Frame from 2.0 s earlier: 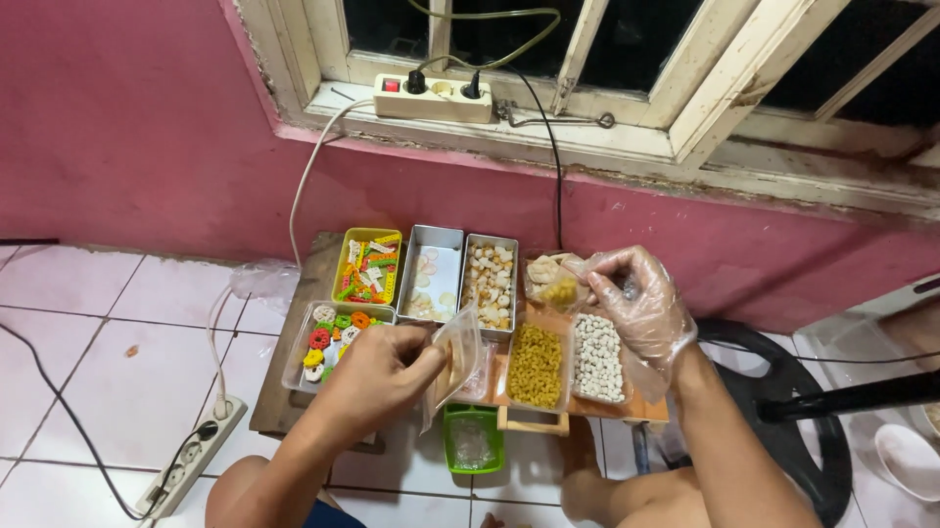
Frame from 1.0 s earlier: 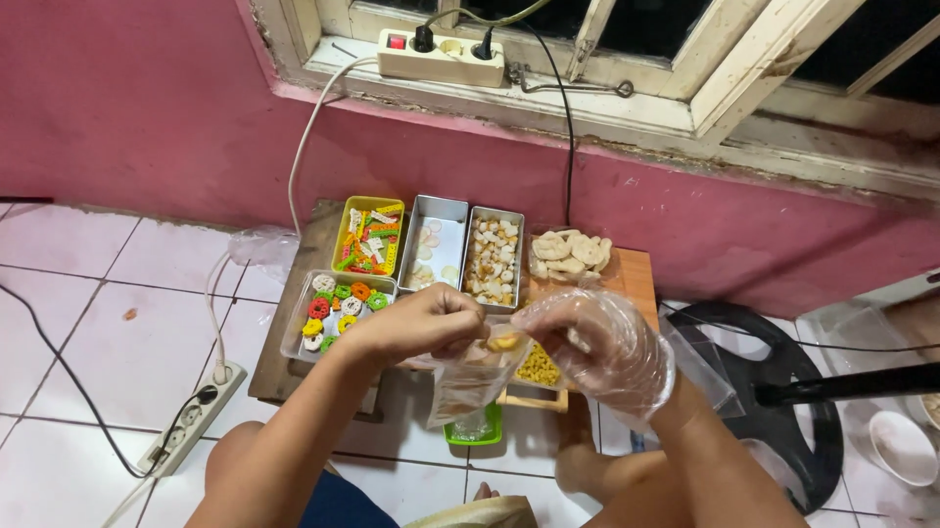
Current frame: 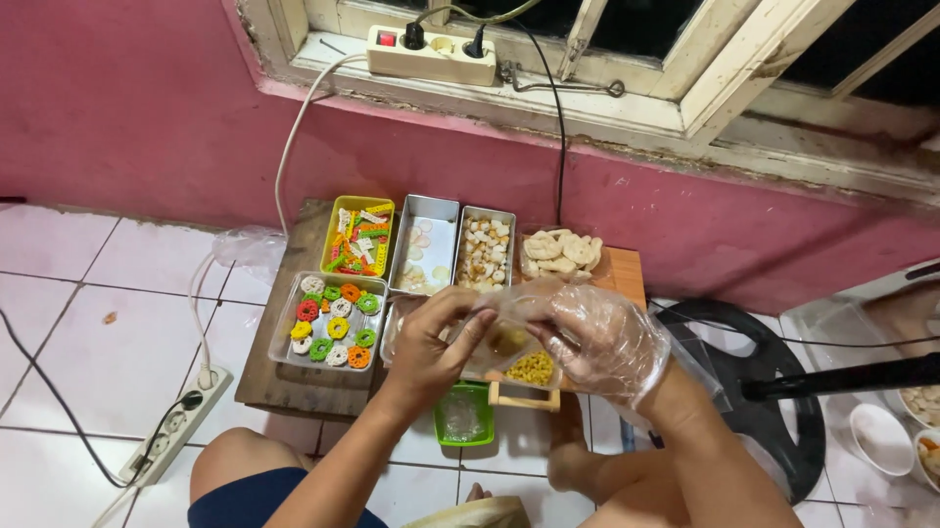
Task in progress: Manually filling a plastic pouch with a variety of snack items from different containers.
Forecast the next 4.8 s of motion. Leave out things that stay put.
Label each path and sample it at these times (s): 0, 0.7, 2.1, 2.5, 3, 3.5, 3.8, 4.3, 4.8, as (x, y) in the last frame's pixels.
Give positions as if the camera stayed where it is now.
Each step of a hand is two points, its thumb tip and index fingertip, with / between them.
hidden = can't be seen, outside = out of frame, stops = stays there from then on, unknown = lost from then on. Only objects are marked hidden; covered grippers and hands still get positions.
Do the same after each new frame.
clear pouch filled with mixed snacks: (492, 340) (505, 331) (784, 527) outside (779, 515) (779, 515) (779, 515) hidden hidden
small sachet of yellow seasoning: (507, 340) (502, 342) outside hidden hidden hidden hidden hidden hidden
clear zip-top plastic pouch: (699, 370) (699, 370) (699, 370) (699, 370) (699, 370) (699, 370) (699, 370) (675, 349) (607, 238)
left hand: (496, 317)/(498, 309) (468, 285)/(473, 291) (409, 477)/(400, 472) (398, 479)/(388, 475) (393, 475)/(385, 475) (382, 479)/(377, 479) (380, 484)/(367, 494) (390, 472)/(382, 476) (450, 382)/(464, 364)
right hand: (540, 331)/(530, 315) (559, 306)/(561, 296) outside outside (820, 504)/(827, 500) (661, 402)/(708, 390) (666, 404)/(672, 400) (719, 383)/(719, 391) (656, 316)/(646, 294)

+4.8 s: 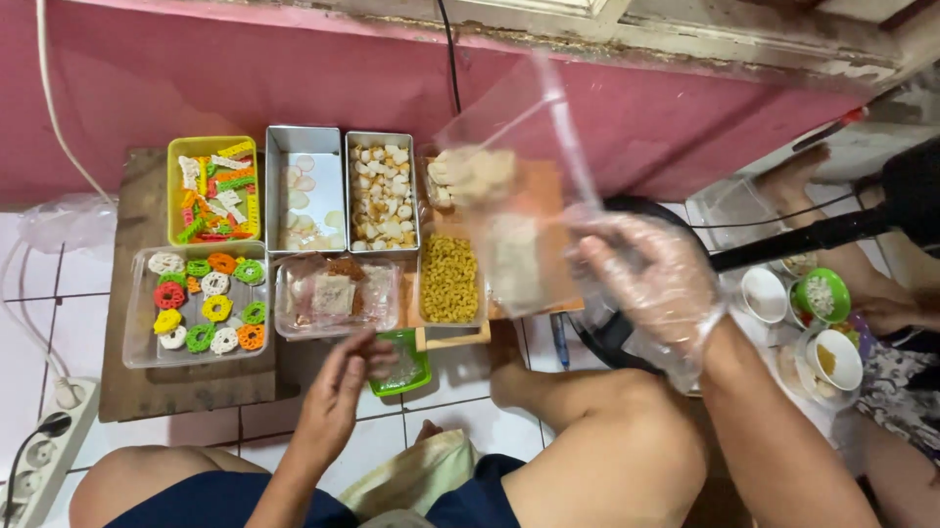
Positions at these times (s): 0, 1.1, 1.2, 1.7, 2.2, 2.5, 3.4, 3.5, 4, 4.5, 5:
clear zip-top plastic pouch: (514, 191) (361, 403) (365, 405) (379, 380) (384, 352) (371, 372) (325, 367) (322, 367) (320, 402) (313, 436) (315, 442)
left hand: (361, 360)/(377, 330) (290, 348)/(317, 364) (299, 346)/(325, 368) (298, 343)/(324, 364) (308, 310)/(332, 323) (288, 316)/(310, 319) (258, 331)/(275, 335) (261, 333)/(275, 336) (265, 362)/(278, 356) (266, 375)/(280, 376) (266, 375)/(284, 380)
right hand: (587, 254)/(574, 228) (574, 311)/(586, 307) (573, 309)/(584, 307) (617, 290)/(620, 278) (429, 304)/(418, 282) (404, 322)/(400, 305) (331, 310)/(319, 295) (329, 313)/(332, 301) (339, 333)/(338, 324) (359, 370)/(344, 353) (362, 389)/(328, 368)

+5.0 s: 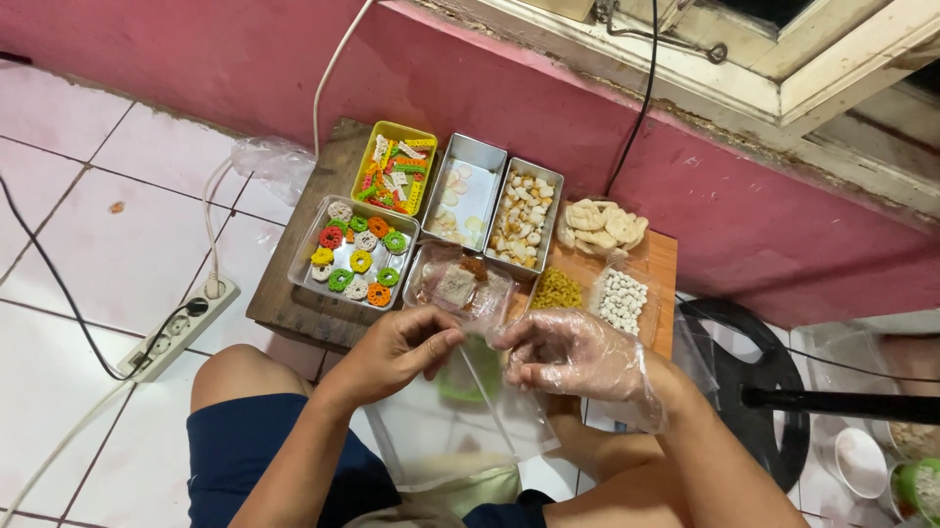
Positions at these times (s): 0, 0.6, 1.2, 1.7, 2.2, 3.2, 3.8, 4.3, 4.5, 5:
clear zip-top plastic pouch: (455, 408) (453, 408) (484, 382) (483, 391) (474, 388) (391, 387) (357, 387) (341, 361) (342, 353) (374, 308)
handful of colorful ring crackers: hidden hidden hidden hidden hidden (382, 301) (382, 301) (379, 271) (377, 259) (380, 285)
left hand: (457, 335)/(463, 345) (477, 334)/(483, 337) (530, 433)/(484, 321) (528, 433)/(491, 341) (505, 423)/(455, 330) (427, 408)/(360, 328) (394, 403)/(316, 342) (381, 382)/(300, 319) (385, 374)/(297, 309) (420, 337)/(329, 252)
right hand: (528, 376)/(501, 349) (496, 386)/(494, 373) (507, 365)/(502, 358) (485, 379)/(490, 372) (491, 370)/(491, 345) (417, 303)/(412, 288) (417, 283)/(390, 271) (375, 282)/(382, 280) (385, 267)/(377, 255) (387, 296)/(377, 280)

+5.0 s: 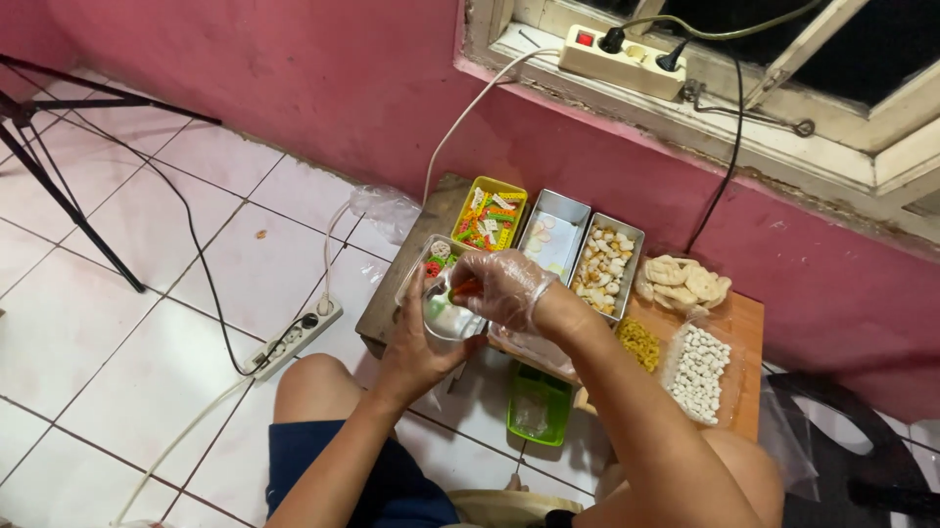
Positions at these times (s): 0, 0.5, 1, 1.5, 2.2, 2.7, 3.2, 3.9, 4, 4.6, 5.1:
clear zip-top plastic pouch: (449, 315) (519, 265) (450, 153) (464, 162) (463, 175) (456, 194) (469, 201) (459, 198) (463, 199) (474, 199) (475, 195)
handful of colorful ring crackers: (461, 289) (541, 256) hidden hidden (406, 250) (415, 272) (413, 284) (415, 295) (417, 295) (417, 290) (422, 283)
handful of colorful stick crackers: hidden hidden hidden hidden hidden (493, 217) (489, 144) (460, 179) (460, 185) hidden hidden
left hand: (485, 345)/(419, 265) (545, 295)/(512, 175) (486, 183)/(421, 105) (485, 189)/(442, 121) (479, 193)/(439, 138) (478, 219)/(439, 157) (485, 226)/(447, 166) (478, 215)/(441, 148) (479, 219)/(444, 150) (490, 227)/(459, 153) (493, 221)/(461, 151)
right hand: (463, 303)/(456, 291) (544, 224)/(532, 210) (488, 227)/(493, 210) (452, 205)/(461, 194) (451, 185)/(461, 186) (487, 212)/(482, 195) (488, 144)/(491, 131) (472, 181)/(469, 168) (471, 185)/(466, 175) (504, 169)/(480, 160) (534, 228)/(538, 227)

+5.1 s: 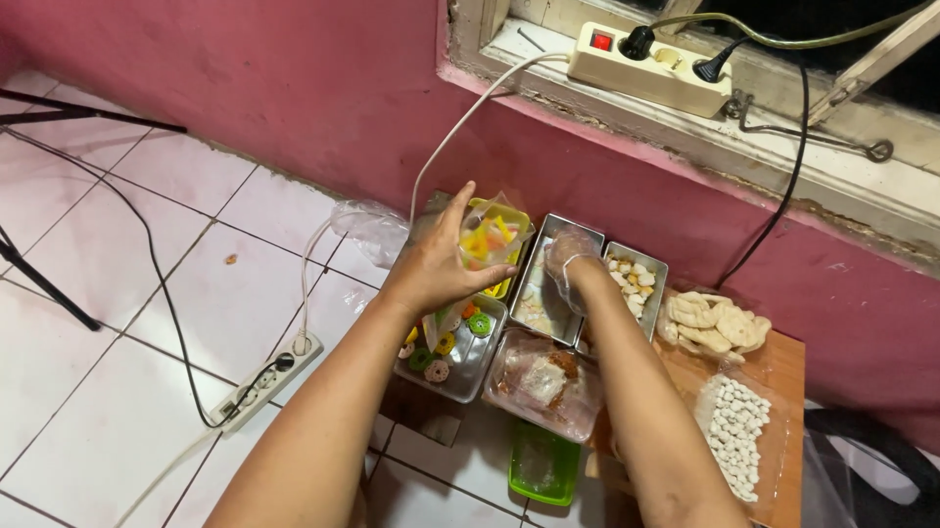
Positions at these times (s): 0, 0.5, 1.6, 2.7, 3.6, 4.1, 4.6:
clear zip-top plastic pouch: (488, 239) (484, 239) (494, 252) (489, 281) (492, 264) stops
handful of pale round crackers: (535, 308) hidden hidden (528, 259) hidden hidden hidden
left hand: (510, 273)/(470, 184) (505, 273)/(467, 186) (515, 288)/(481, 201) (522, 314)/(496, 229) (514, 301)/(481, 215) (517, 299)/(482, 218) (519, 300)/(486, 223)
right hand: (551, 250)/(554, 247) (532, 283)/(539, 283) (514, 325)/(520, 292) (521, 276)/(517, 249) (542, 322)/(547, 310) (523, 329)/(524, 309) (535, 325)/(532, 316)

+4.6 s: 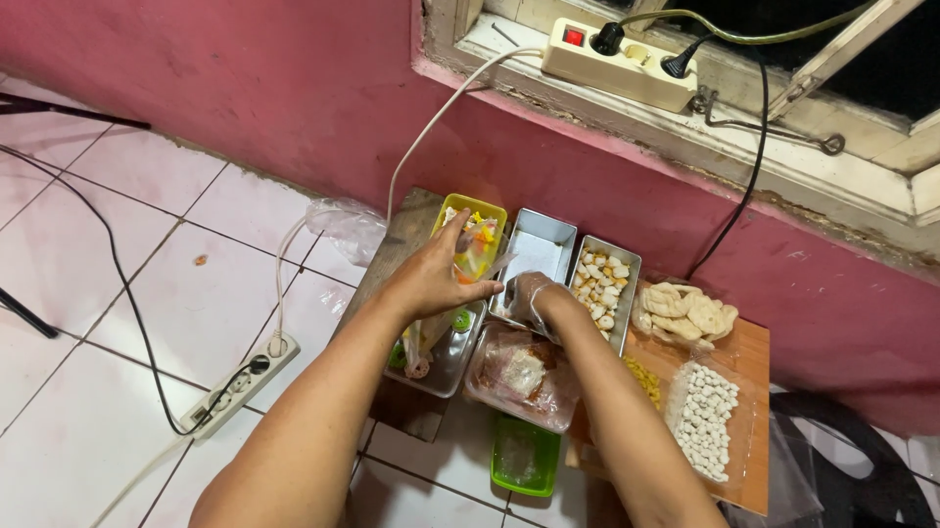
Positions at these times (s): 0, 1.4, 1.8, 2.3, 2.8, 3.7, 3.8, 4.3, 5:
clear zip-top plastic pouch: (470, 258) (525, 284) (565, 303) (618, 279) (578, 297) (553, 286) (553, 286) (540, 289) (550, 304)
handful of white and brown crackers: hidden hidden hidden hidden hidden (585, 317) (585, 319) (619, 252) (576, 261)
left hand: (498, 290)/(464, 215) (550, 318)/(522, 223) (591, 343)/(569, 228) (638, 336)/(593, 170) (609, 358)/(552, 216) (578, 330)/(532, 209) (577, 334)/(533, 209) (563, 324)/(525, 217) (579, 342)/(542, 234)
right hand: (512, 316)/(510, 307) (549, 255)/(537, 240) (590, 277)/(581, 265) (648, 278)/(640, 261) (605, 329)/(601, 319) (607, 349)/(585, 330) (601, 342)/(586, 332) (614, 270)/(610, 247) (583, 263)/(592, 243)

